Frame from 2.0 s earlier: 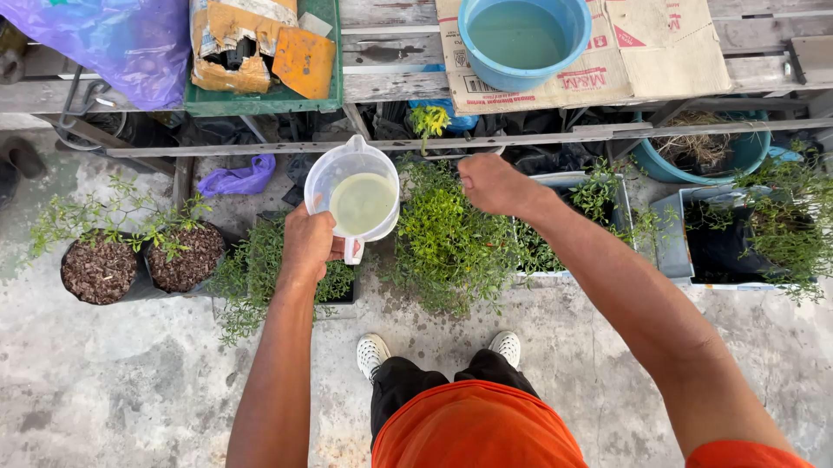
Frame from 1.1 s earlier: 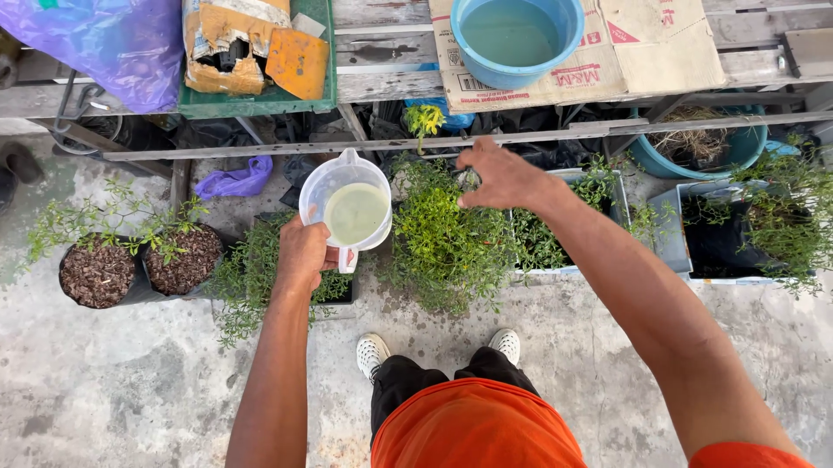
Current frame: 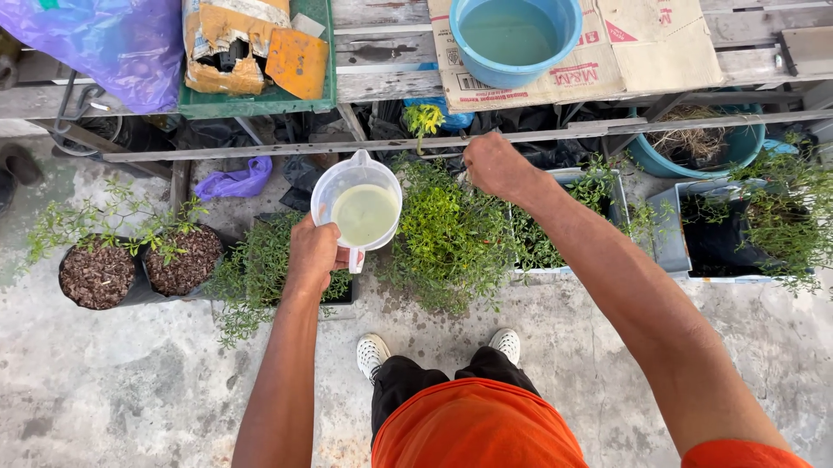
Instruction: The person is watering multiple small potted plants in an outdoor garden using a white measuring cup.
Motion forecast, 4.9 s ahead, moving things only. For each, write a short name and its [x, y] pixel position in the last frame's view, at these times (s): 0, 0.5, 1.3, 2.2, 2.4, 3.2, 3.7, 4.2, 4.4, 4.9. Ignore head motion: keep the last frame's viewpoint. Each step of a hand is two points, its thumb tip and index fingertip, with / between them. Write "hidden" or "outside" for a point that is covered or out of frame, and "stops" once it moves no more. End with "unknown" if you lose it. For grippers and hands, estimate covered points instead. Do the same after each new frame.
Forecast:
translucent white measuring cup: [357, 207] [362, 201] [417, 209] [392, 197] [376, 195] [375, 199] [381, 202] [383, 209] [382, 208] [395, 203]
left hand: [335, 231]/[333, 204] [338, 225]/[340, 195] [384, 224]/[389, 188] [362, 219]/[372, 195] [348, 218]/[355, 187] [349, 223]/[349, 195] [356, 224]/[360, 196] [358, 232]/[360, 204] [356, 233]/[360, 203] [368, 226]/[376, 196]
right hand: [477, 169]/[474, 168] [450, 214]/[456, 203] [405, 231]/[401, 216] [431, 154]/[437, 155] [437, 147]/[448, 146] [454, 154]/[458, 153] [451, 153]/[447, 152] [478, 163]/[467, 154] [486, 166]/[486, 161] [466, 181]/[462, 170]

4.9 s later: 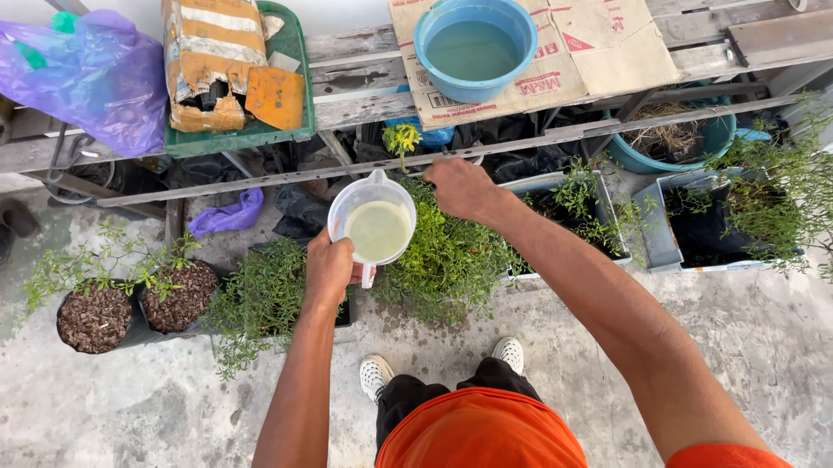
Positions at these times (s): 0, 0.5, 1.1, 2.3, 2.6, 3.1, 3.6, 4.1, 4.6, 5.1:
translucent white measuring cup: [372, 222] [391, 226] [390, 226] [338, 239] [340, 238] [341, 236] [337, 237] [332, 221] [348, 223] [389, 193]
left hand: [348, 247]/[354, 218] [363, 245]/[362, 212] [360, 244]/[363, 213] [316, 264]/[311, 238] [318, 262]/[312, 235] [319, 260]/[314, 235] [315, 261]/[310, 236] [311, 248]/[303, 220] [326, 248]/[318, 221] [365, 214]/[363, 190]
right hand: [441, 195]/[436, 185] [383, 216]/[391, 208] [376, 217]/[384, 225] [407, 189]/[428, 197] [423, 162]/[436, 173] [410, 201]/[428, 205] [436, 206]/[426, 208] [419, 220]/[395, 209] [441, 207]/[426, 163] [498, 188]/[471, 158]

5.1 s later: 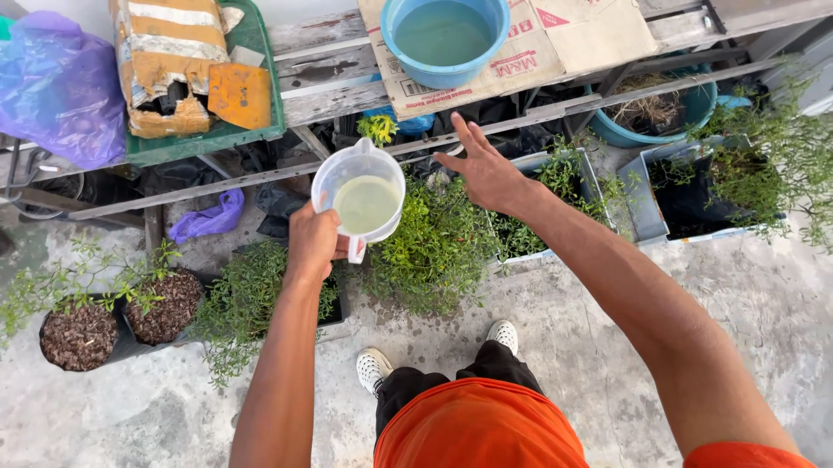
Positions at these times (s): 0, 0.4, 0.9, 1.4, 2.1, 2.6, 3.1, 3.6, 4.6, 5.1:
translucent white measuring cup: [358, 194] [427, 156] [411, 171] [319, 207] [310, 223] [314, 211] [337, 218] [382, 210] [320, 196] [344, 204]
left hand: [334, 218]/[331, 192] [402, 173]/[410, 150] [385, 190]/[394, 170] [299, 231]/[303, 212] [287, 248]/[295, 224] [291, 238]/[300, 215] [312, 243]/[318, 213] [347, 229]/[349, 197] [298, 221]/[310, 201] [323, 228]/[328, 207]
right hand: [471, 179]/[440, 151] [511, 166]/[492, 142] [502, 192]/[480, 183] [416, 178]/[413, 169] [419, 197]/[411, 179] [405, 227]/[382, 213] [376, 187]/[374, 174] [392, 238]/[386, 225] [362, 178]/[368, 174] [411, 189]/[408, 175]

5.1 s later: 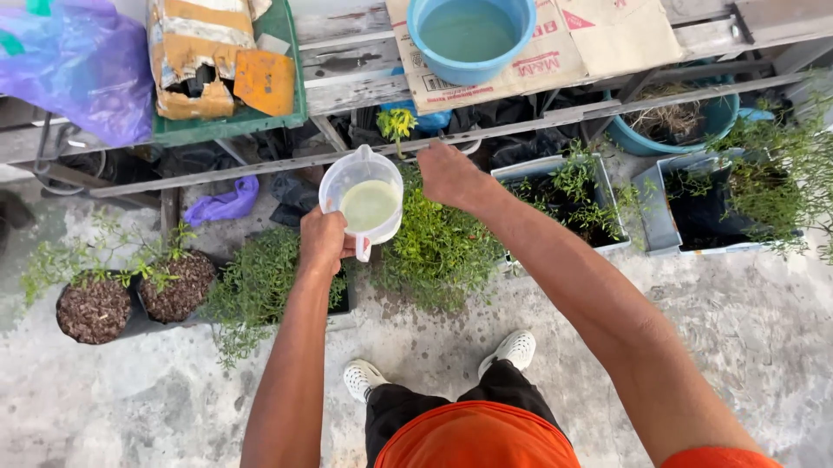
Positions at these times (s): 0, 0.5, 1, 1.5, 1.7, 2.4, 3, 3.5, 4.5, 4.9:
translucent white measuring cup: [362, 198] [359, 189] [369, 200] [398, 205] [414, 205] [374, 211] [361, 215] [357, 217] [370, 217] [401, 213]
left hand: [341, 221]/[345, 200] [337, 212]/[341, 193] [346, 223]/[353, 200] [369, 227]/[374, 196] [381, 224]/[382, 189] [350, 232]/[356, 204] [337, 240]/[343, 214] [333, 244]/[339, 217] [345, 243]/[350, 212] [373, 233]/[365, 198]
right hand: [430, 185]/[427, 171] [434, 182]/[429, 171] [430, 180]/[435, 178] [386, 220]/[385, 210] [410, 236]/[403, 220] [398, 154]/[398, 157] [415, 170]/[415, 170] [438, 181]/[435, 179] [443, 186]/[431, 174] [396, 219]/[398, 206]

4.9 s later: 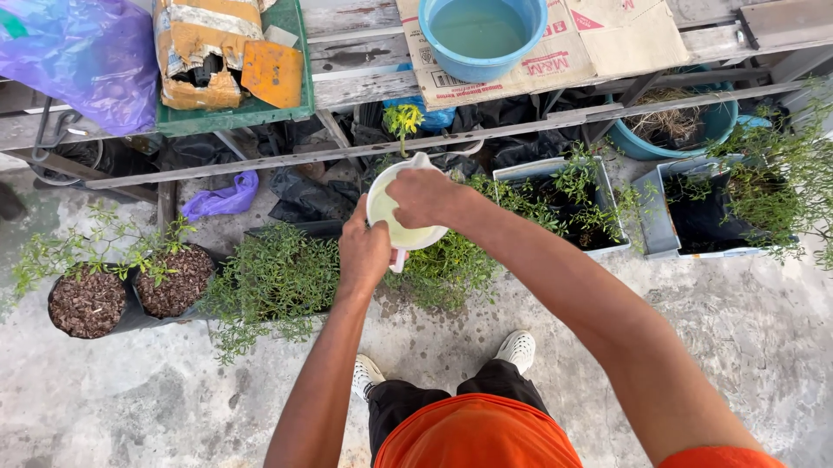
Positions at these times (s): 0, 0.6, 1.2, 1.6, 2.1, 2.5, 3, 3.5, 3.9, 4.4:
translucent white measuring cup: [407, 207] [427, 203] [373, 207] [351, 211] [348, 209] [339, 215] [341, 216] [347, 223] stops
left hand: [379, 225]/[372, 191] [392, 223]/[389, 182] [348, 230]/[356, 201] [330, 238]/[334, 212] [328, 237]/[333, 213] [319, 241]/[322, 217] [321, 243]/[322, 217] [328, 249]/[331, 228] stops
right hand: [401, 214]/[404, 201] [405, 225]/[411, 217] [412, 158]/[423, 158] [413, 188]/[420, 188] [405, 164]/[416, 162] [423, 211]/[430, 209] [456, 188]/[455, 180] [425, 178]/[402, 141] [446, 184]/[416, 174] [441, 187]/[420, 163]

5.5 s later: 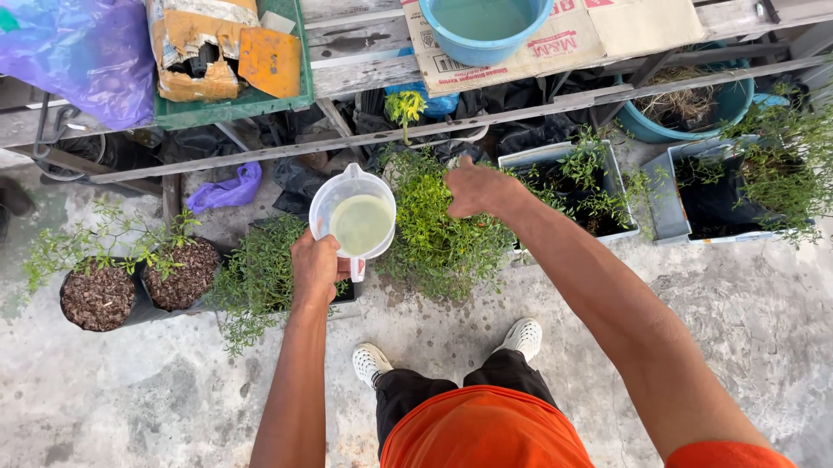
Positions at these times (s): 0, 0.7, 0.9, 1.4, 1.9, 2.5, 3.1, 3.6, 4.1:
translucent white measuring cup: [353, 217] [359, 218] [362, 216] [371, 219] [391, 214] [357, 211] [345, 219] [350, 215] [351, 213]
left hand: [334, 244]/[336, 220] [339, 243]/[343, 221] [342, 242]/[345, 218] [348, 242]/[353, 210] [355, 233]/[349, 196] [334, 238]/[343, 210] [325, 247]/[330, 222] [329, 242]/[333, 218] [332, 239]/[338, 215]
right hand: [462, 207]/[458, 189] [459, 185]/[427, 141] [449, 196]/[456, 176] [370, 226]/[375, 219] [393, 237]/[392, 236] [394, 161]/[401, 158] [427, 185]/[429, 180] [406, 173]/[409, 159] [411, 185]/[388, 126]

